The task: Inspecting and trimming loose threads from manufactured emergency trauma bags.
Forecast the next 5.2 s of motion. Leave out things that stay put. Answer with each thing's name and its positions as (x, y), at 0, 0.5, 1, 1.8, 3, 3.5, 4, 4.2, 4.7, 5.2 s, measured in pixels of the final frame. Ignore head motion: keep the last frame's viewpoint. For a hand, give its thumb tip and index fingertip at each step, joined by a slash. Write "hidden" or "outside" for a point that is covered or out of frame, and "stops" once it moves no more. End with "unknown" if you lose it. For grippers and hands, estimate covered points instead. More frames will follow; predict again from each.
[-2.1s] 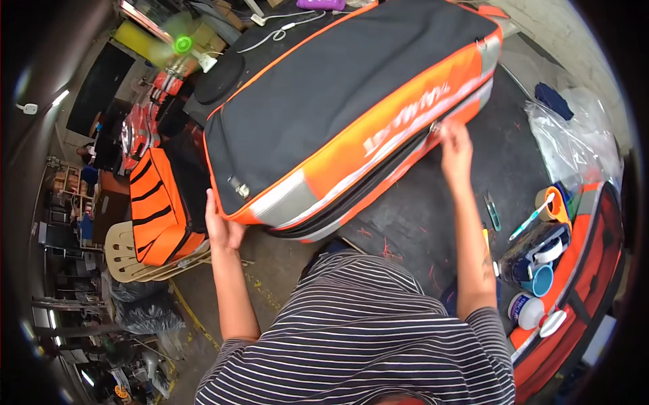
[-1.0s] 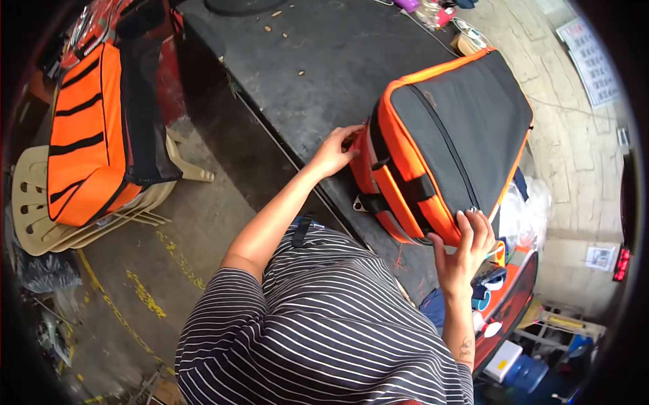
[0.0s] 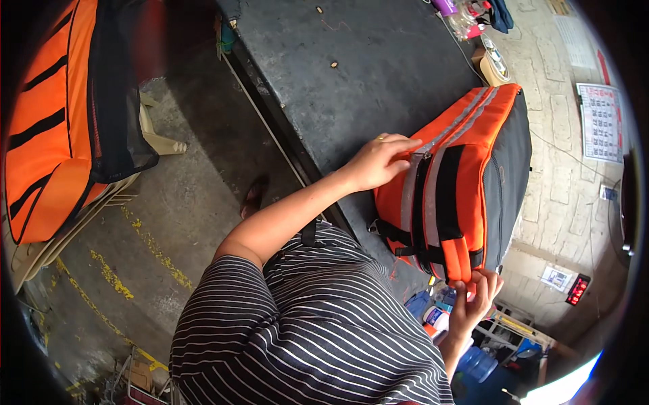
orange and black trauma kit bag: (456, 182) (453, 179) (455, 178) (462, 201) (489, 207) (483, 192) (488, 200) (486, 201) (495, 213) (494, 209)
left hand: (405, 163)/(420, 139) (411, 142)/(416, 142) (395, 164)/(394, 164) (381, 248)/(387, 243) (467, 229)/(463, 227) (442, 213)/(442, 213) (440, 203)/(435, 206) (443, 125)/(445, 113) (494, 186)/(482, 155) (484, 193)/(485, 150)
right hand: (457, 281)/(469, 279) (445, 278)/(454, 274) (439, 276)/(448, 273) (387, 234)/(377, 233) (455, 235)/(445, 236) (430, 213)/(426, 218) (426, 251)/(418, 251) (464, 268)/(464, 262) (494, 263)/(480, 245) (479, 269)/(475, 248)

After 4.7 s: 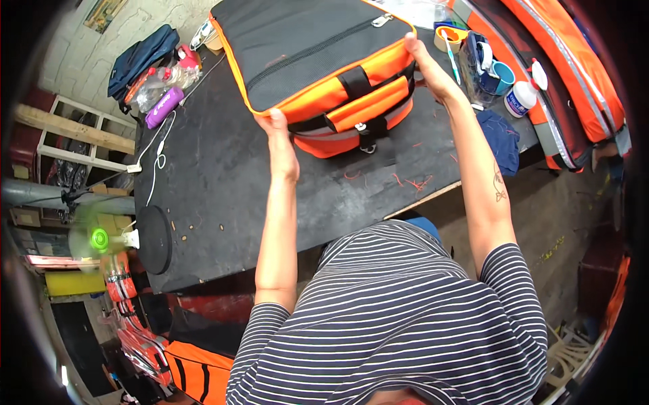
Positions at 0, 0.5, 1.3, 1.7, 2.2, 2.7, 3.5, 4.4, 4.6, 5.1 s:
orange and black trauma kit bag: (319, 66) (314, 70) (316, 52) (329, 50) (307, 41) (300, 53) (262, 94) (260, 119) (259, 120) (262, 96)
yellow lighter: (453, 104) (453, 104) (453, 104) (453, 104) (453, 104) (453, 104) (453, 104) (453, 104) (453, 104) (422, 77)
left hand: (264, 109)/(260, 98) (278, 116)/(250, 101) (359, 89)/(372, 81) outside outside (249, 4)/outside (186, 282)/(198, 279) (223, 278)/(211, 267) (214, 304)/(179, 300) (328, 169)/(305, 150)
right hand: (410, 37)/(400, 45) (424, 57)/(407, 51) (374, 134)/(384, 127) (337, 94)/(358, 93) (370, 69)/(378, 69) (400, 48)/(402, 45) (327, 62)/(325, 60) (379, 161)/(379, 155) (418, 114)/(413, 106) (427, 88)/(425, 81)

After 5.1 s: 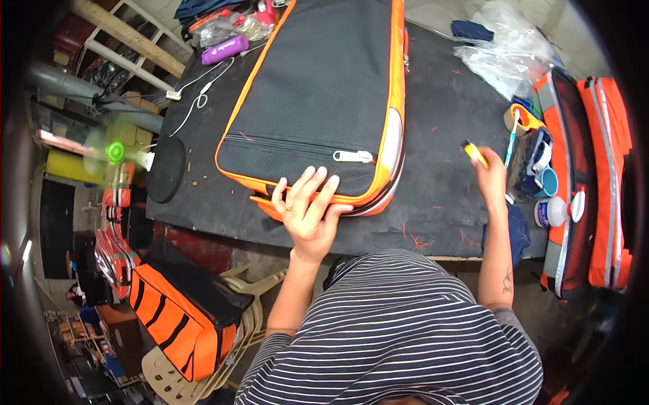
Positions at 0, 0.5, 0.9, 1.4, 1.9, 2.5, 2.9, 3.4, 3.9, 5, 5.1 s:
orange and black trauma kit bag: (319, 101) (342, 90) (330, 83) (328, 83) (331, 81) (332, 84) (330, 87) stops
green thread snips: (481, 157) (481, 157) (479, 133) (415, 134) (417, 138) (416, 129) (408, 121) (403, 118) (408, 116) (410, 122) (410, 121)
yellow lighter: (475, 154) (490, 182) stops
left hand: (347, 203)/(335, 180) (311, 185)/(301, 167) (376, 204)/(338, 143) (375, 199)/(342, 145) (375, 201)/(341, 146) (390, 179)/(401, 151) (388, 178)/(396, 140) (390, 179)/(396, 144) stops
right hand: (474, 160)/(476, 152) (501, 178)/(502, 171) (481, 143)/(487, 138) (425, 126)/(423, 126) (428, 140)/(423, 137) (404, 143)/(420, 128) (400, 138)/(413, 115) (397, 138)/(408, 114) (398, 141)/(408, 119) (397, 144)/(411, 127) (399, 140)/(416, 125)

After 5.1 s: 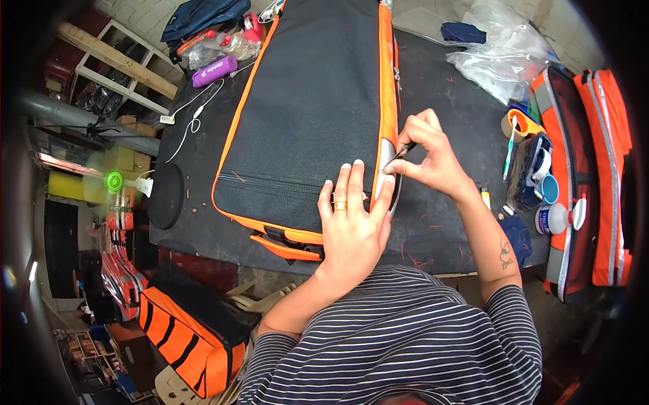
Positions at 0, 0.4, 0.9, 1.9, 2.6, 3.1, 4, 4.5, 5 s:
orange and black trauma kit bag: (312, 122) (314, 121) (326, 117) (321, 116) stops
green thread snips: (401, 153) (422, 155) (446, 212) (446, 212) (446, 212) (446, 212) (415, 176) (405, 151) (421, 132)
yellow lighter: (486, 198) (484, 196) (482, 195) (397, 159) (391, 160) (446, 151) hidden hidden hidden
left hand: (385, 213)/(388, 179) (359, 168)/(367, 157) (380, 176)/(368, 116) (397, 188)/(356, 104) (381, 190)/(363, 114) (385, 129)/(368, 107) unknown
right hand: (391, 169)/(408, 152) (424, 165)/(424, 147) (477, 200)/(491, 195) (395, 174)/(381, 146) (397, 172)/(376, 146) (427, 154)/(441, 148) (438, 176)/(430, 164) (427, 154)/(415, 144) (436, 142)/(431, 133)

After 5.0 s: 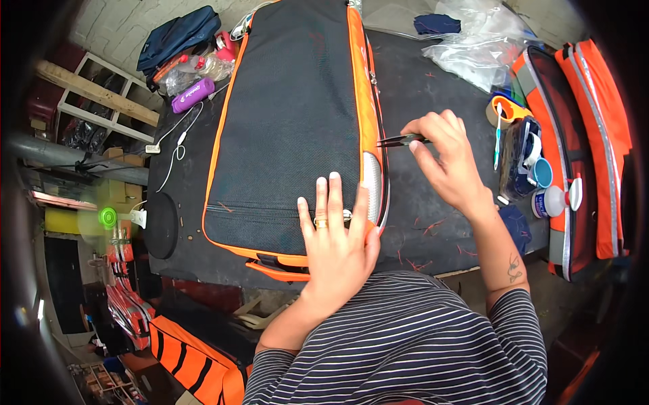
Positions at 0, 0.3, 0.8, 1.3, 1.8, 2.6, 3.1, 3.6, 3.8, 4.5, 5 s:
green thread snips: (403, 140) (401, 166) (386, 173) (382, 180) (394, 171) (386, 175) (384, 176) (437, 140) (462, 142) (450, 189) (466, 213)
left hand: (369, 228)/(364, 188) (370, 227)/(365, 186) (371, 228)/(376, 190) (372, 230)/(376, 191) (373, 228)/(372, 188) (374, 226)/(369, 191) (373, 227)/(371, 189) (367, 228)/(355, 186) (218, 175)/(197, 166) (221, 188)/(219, 187) (321, 276)/(307, 270)
right hand: (419, 147)/(413, 139) (393, 174)/(407, 161) (387, 179)/(401, 169) (387, 186)/(398, 175) (390, 178)/(404, 163) (394, 181)/(396, 164) (388, 186)/(391, 166) (418, 143)/(421, 131) (443, 139)/(427, 150) (449, 192)/(457, 185) (424, 229)/(429, 222)

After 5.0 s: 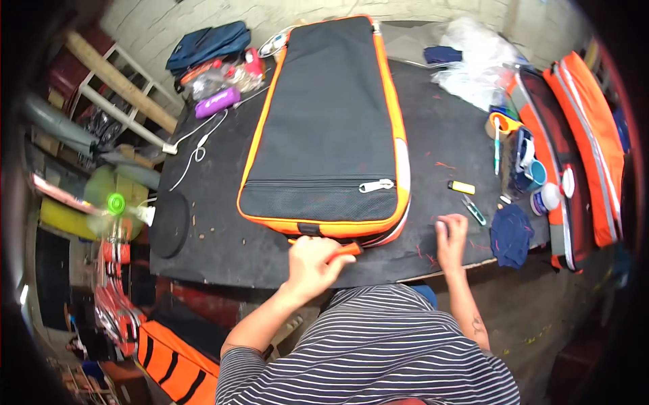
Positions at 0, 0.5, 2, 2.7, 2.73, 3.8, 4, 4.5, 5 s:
orange and black trauma kit bag: (324, 137) (337, 119) (335, 113) (335, 119) (335, 118) (332, 118) (335, 120) (335, 126) (328, 129)
left hand: (352, 260)/(338, 255) (286, 210)/(292, 200) (343, 225)/(336, 235) (349, 225)/(350, 226) (350, 225)/(350, 225) (348, 230)/(344, 220) (354, 225)/(350, 215) (348, 234)/(335, 226) (414, 213)/(426, 189)
right hand: (439, 227)/(442, 221) (441, 130)/(425, 125) (313, 148)/(325, 102) (328, 134)/(331, 99) (330, 133)/(332, 100) (413, 179)/(430, 156) (399, 193)/(425, 165) (428, 191)/(431, 189) (437, 182)/(432, 186)

